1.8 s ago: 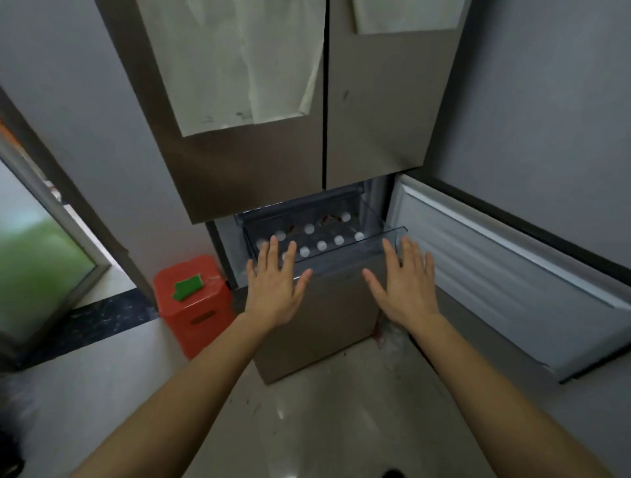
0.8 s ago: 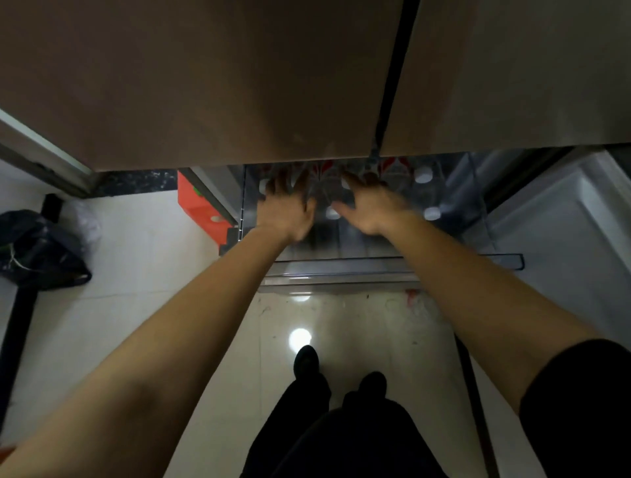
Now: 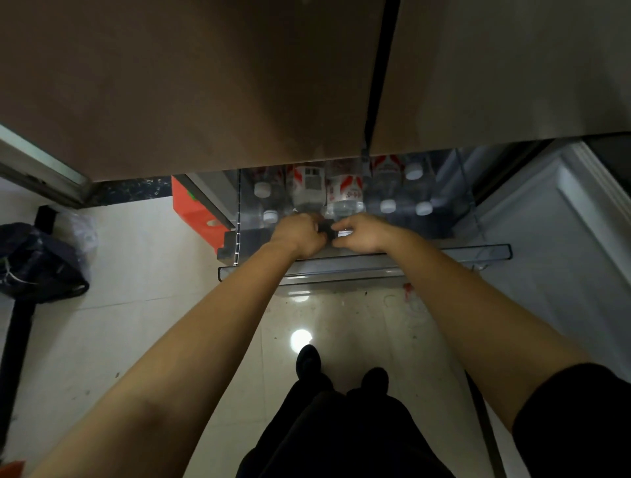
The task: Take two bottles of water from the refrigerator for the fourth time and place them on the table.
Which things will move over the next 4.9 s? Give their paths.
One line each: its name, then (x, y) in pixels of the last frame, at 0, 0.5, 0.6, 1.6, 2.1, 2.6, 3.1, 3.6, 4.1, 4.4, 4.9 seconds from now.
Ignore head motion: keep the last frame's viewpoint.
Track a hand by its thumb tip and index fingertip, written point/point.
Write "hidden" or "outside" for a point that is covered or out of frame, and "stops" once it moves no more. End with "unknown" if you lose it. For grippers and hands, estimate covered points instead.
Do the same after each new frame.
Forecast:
clear water bottle with white cap and red label: (309, 189) (300, 200) (307, 206) (299, 233) (94, 419) hidden hidden hidden hidden hidden hidden
clear water bottle with white cap and red label: (345, 195) (371, 195) (367, 214) (380, 218) (284, 259) outside hidden hidden hidden hidden hidden
left hand: (327, 232)/(325, 224) (302, 202)/(296, 202) (308, 196)/(299, 191) (324, 242)/(292, 219) (161, 394)/(16, 409) unknown
right hand: (332, 241)/(330, 226) (371, 187)/(383, 181) (368, 184)/(378, 176) (361, 233)/(386, 202) (255, 293)/(282, 221) outside unknown

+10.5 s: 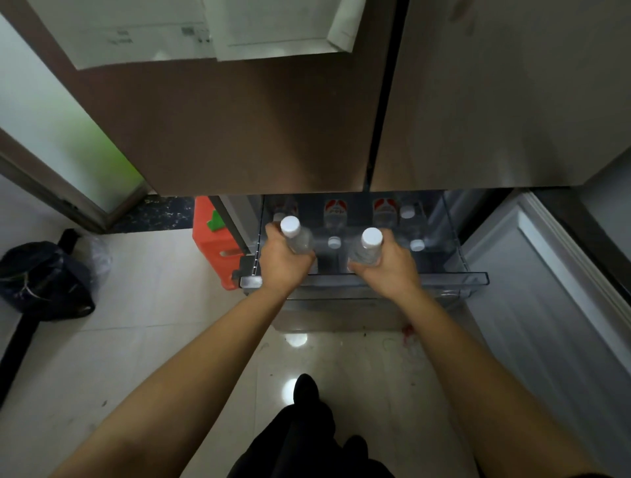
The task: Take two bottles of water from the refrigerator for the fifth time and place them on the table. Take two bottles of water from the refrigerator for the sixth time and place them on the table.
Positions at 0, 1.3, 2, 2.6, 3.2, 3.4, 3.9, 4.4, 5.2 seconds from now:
right hand: (351, 262)/(370, 237) outside unknown

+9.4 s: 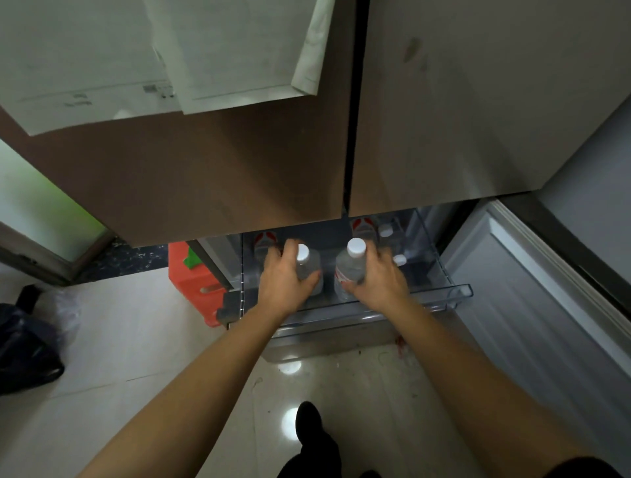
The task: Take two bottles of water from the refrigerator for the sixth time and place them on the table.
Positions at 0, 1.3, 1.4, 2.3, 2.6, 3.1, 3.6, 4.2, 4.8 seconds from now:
clear water bottle with white cap and red label: (308, 269) outside outside hidden hidden hidden hidden hidden hidden
clear water bottle with white cap and red label: (350, 269) outside outside hidden hidden hidden hidden hidden hidden
left hand: (319, 275)/(300, 249) outside unknown
right hand: (341, 282)/(361, 245) outside outside unknown

